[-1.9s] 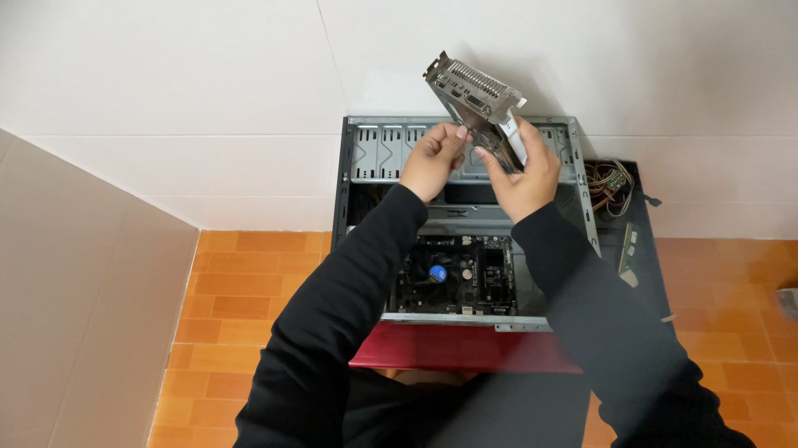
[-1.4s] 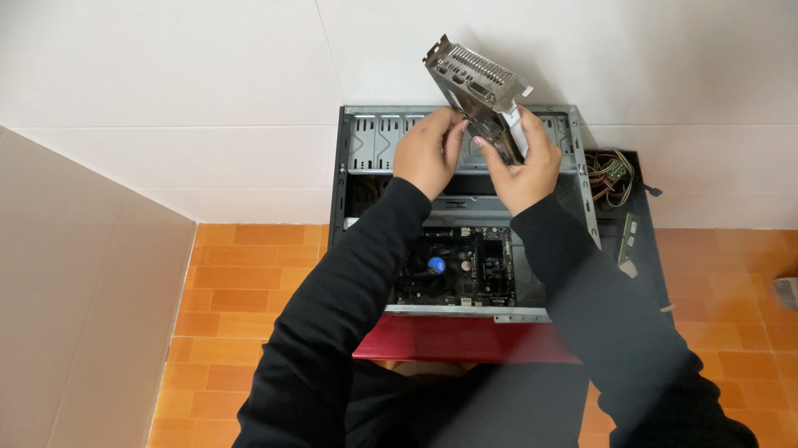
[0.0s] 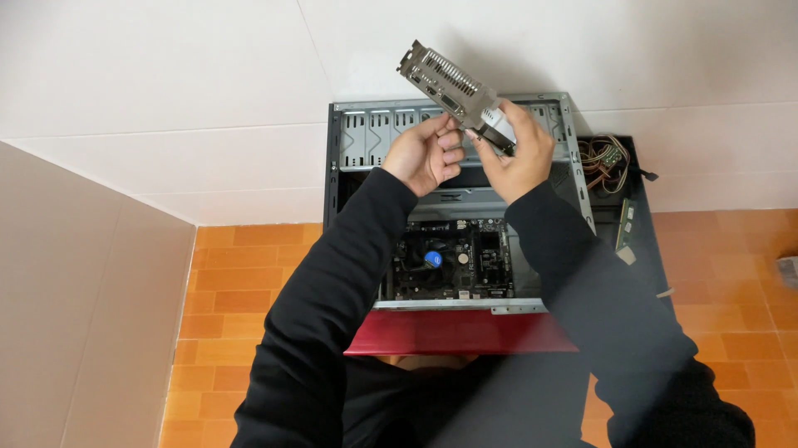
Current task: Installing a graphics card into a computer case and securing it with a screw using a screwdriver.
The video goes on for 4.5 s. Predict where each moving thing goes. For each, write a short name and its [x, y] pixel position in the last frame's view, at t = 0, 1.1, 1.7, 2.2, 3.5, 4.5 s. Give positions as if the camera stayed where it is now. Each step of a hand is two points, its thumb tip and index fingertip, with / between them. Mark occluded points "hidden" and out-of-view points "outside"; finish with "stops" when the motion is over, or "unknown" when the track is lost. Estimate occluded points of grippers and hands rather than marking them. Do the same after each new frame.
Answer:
graphics card with white fan shroud: [461, 98] [451, 116] [449, 109] [456, 99] [473, 73] [476, 79]
left hand: [443, 112]/[450, 125] [443, 126]/[446, 128] [439, 122]/[452, 125] [437, 108]/[460, 109] [464, 128]/[448, 98] [463, 139]/[444, 101]
right hand: [469, 131]/[498, 101] [481, 126]/[475, 105] [477, 125]/[476, 102] [473, 125]/[486, 95] [483, 114]/[533, 64] [475, 113]/[480, 110]

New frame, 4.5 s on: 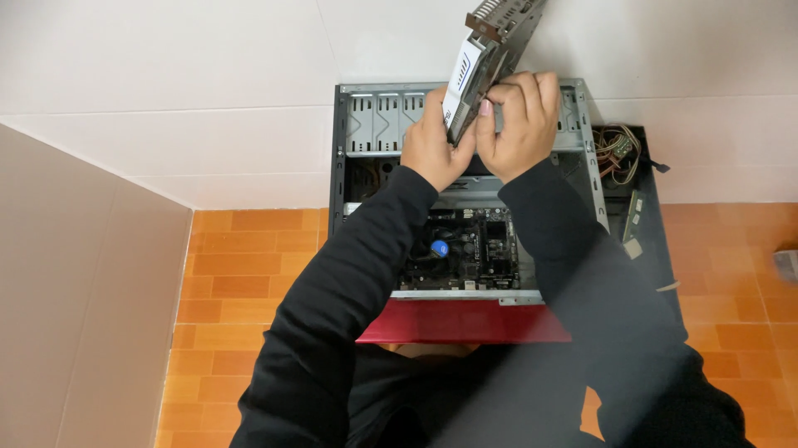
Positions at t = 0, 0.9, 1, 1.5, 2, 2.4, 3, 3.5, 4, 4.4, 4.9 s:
right hand: [484, 100]/[490, 97] [488, 102]/[493, 95] [488, 100]/[494, 96] [490, 99]/[493, 102] [491, 101]/[494, 104] [491, 97]/[489, 106] [499, 97]/[489, 105] [497, 96]/[497, 99] [494, 93]/[490, 98] [493, 92]/[489, 97] [506, 87]/[512, 95]

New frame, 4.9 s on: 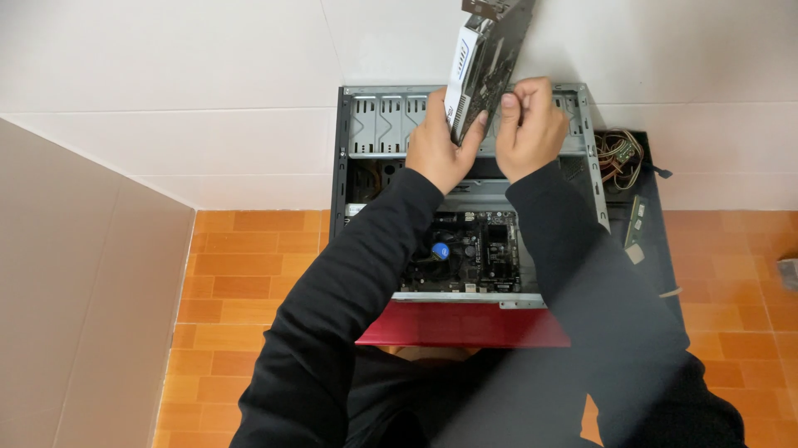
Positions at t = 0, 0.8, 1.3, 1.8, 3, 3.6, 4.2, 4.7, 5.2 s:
right hand: [510, 91]/[515, 99] [500, 101]/[502, 97] [488, 108]/[494, 95] [493, 104]/[497, 99] [490, 101]/[494, 100] [494, 100]/[492, 99] [492, 104]/[494, 104] [494, 103]/[494, 107] [496, 103]/[495, 113]

